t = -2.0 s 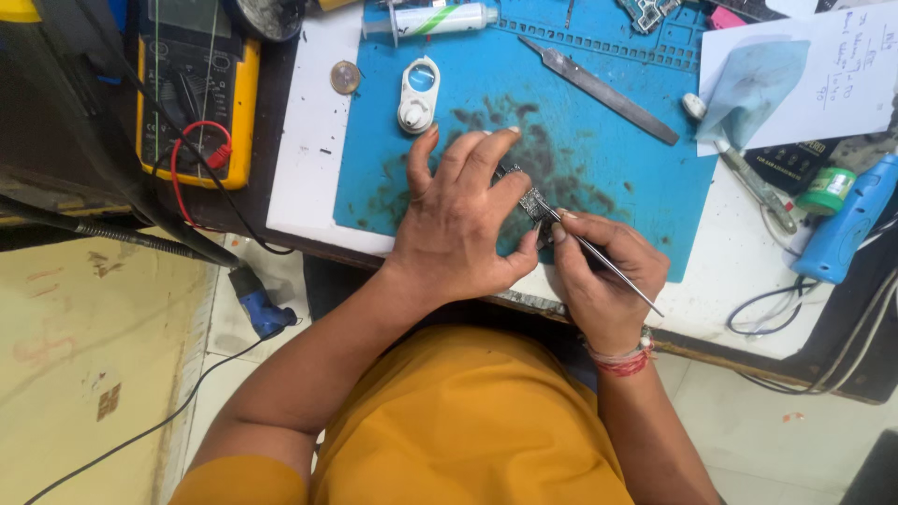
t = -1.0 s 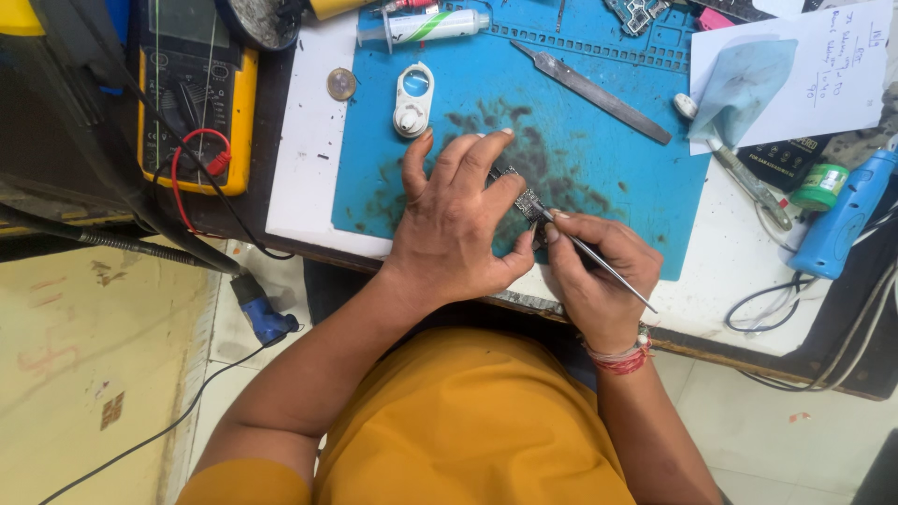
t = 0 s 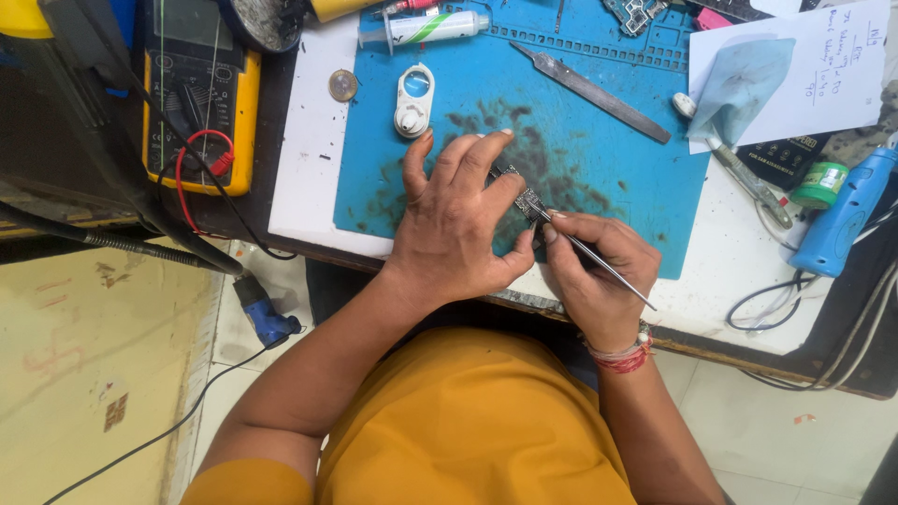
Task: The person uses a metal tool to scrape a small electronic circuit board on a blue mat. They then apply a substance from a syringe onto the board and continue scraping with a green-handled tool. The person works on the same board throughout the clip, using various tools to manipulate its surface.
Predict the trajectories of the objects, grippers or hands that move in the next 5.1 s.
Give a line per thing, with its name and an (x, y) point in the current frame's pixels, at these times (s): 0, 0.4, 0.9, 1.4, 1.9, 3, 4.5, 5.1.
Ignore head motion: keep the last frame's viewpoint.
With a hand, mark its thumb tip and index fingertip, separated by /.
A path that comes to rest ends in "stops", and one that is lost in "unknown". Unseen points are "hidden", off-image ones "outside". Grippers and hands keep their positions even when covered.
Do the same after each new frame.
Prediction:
small circuit board: (526, 203) (526, 201) (525, 195) (525, 198) (523, 195) (527, 189) stops
left hand: (528, 237)/(512, 193) (530, 230)/(515, 189) (533, 239)/(508, 176) (530, 241)/(526, 174) (527, 242)/(530, 176) (517, 226)/(497, 200) stops

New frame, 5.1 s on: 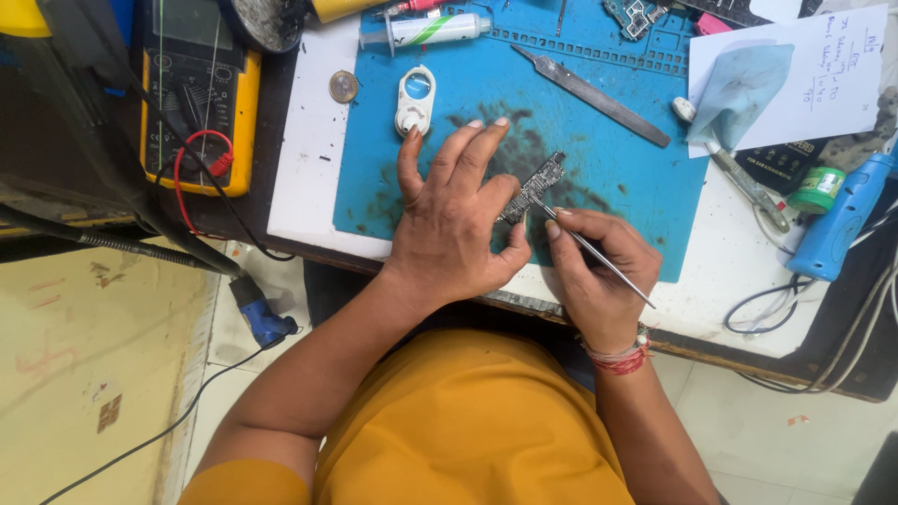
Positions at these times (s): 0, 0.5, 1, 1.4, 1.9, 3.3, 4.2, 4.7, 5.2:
small circuit board: (532, 189) (533, 188) (535, 187) (538, 186) (542, 185) (541, 206) stops
metal tweezers: (592, 251) (596, 250) (593, 249) (593, 249) (594, 246) (592, 232) (634, 250) (639, 251) (647, 253)
plastic syringe with green label: (429, 31) (429, 31) (429, 31) (429, 31) (429, 31) (394, 13) (531, 168) (533, 170) (540, 169)
right hand: (557, 228)/(565, 216) (565, 224)/(572, 212) (560, 222)/(569, 210) (560, 222)/(569, 210) (559, 222)/(569, 209) (564, 214)/(577, 192) (596, 217)/(606, 205) stops

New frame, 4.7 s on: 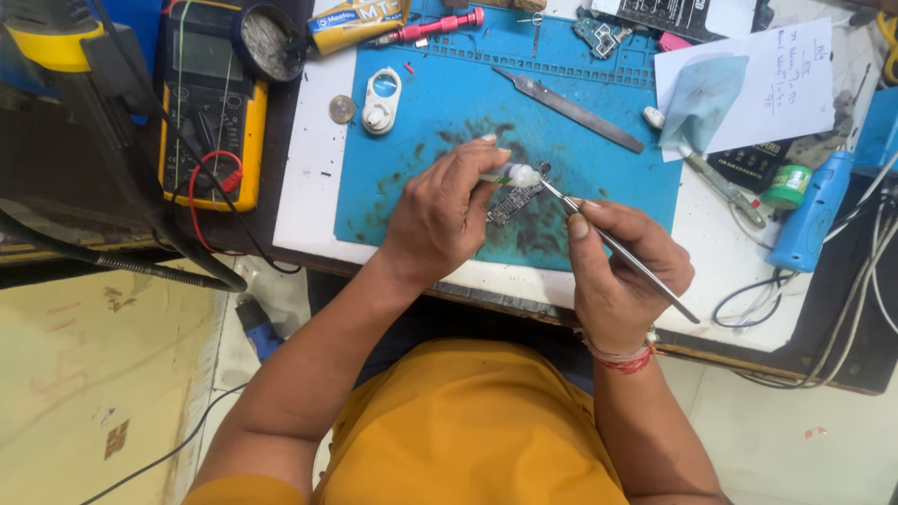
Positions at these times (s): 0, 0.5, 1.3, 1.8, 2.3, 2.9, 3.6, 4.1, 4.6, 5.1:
metal tweezers: (617, 250) (624, 251) (627, 251) (623, 251) (624, 252) (590, 256) (578, 262) stops
plastic syringe with green label: (511, 174) (517, 173) (518, 173) (518, 171) (517, 159) (445, 133) stops
left hand: (488, 180)/(499, 151) (489, 179)/(503, 152) (491, 177)/(501, 155) (491, 174)/(500, 154) (494, 170)/(504, 142) (513, 234)/(497, 190) (505, 237)/(499, 203) stops
right hand: (579, 221)/(589, 209) (580, 217)/(589, 205) (582, 216)/(590, 203) (582, 216)/(591, 203) (593, 222)/(606, 208) (563, 234)/(573, 223) (550, 241)/(555, 231) stops

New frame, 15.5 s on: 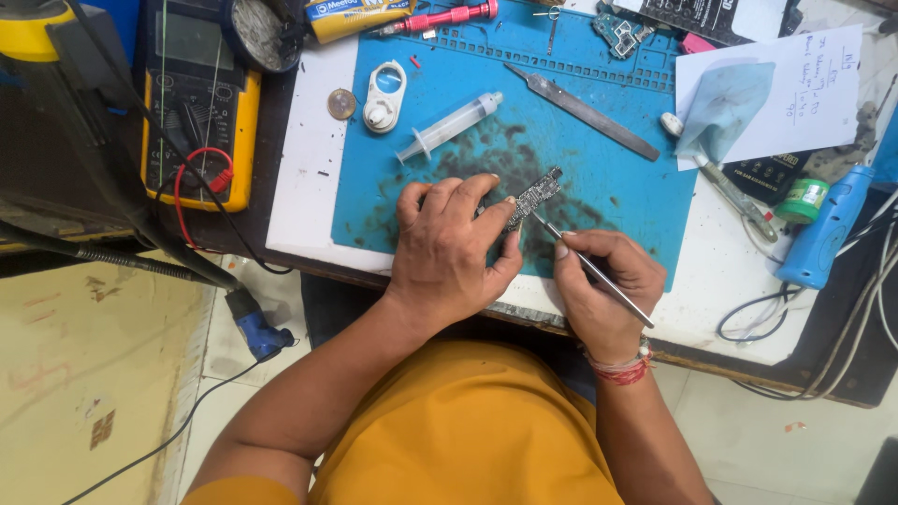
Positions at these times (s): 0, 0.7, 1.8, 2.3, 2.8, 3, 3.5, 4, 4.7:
small circuit board: (533, 198) (532, 198) (501, 194) (525, 194) stops
metal tweezers: (592, 269) (589, 267) (633, 165) stops
green-handled soldering iron: hidden hidden hidden hidden (879, 210) (674, 271) (610, 264) (598, 260) (593, 259)
left hand: (512, 238)/(509, 203) (513, 238)/(510, 204) (488, 234)/(481, 200) (507, 232)/(500, 197) (503, 234)/(501, 195) (503, 229)/(505, 189) stops
right hand: (565, 244)/(570, 237) (561, 244)/(564, 234) (690, 227)/(740, 198) unknown

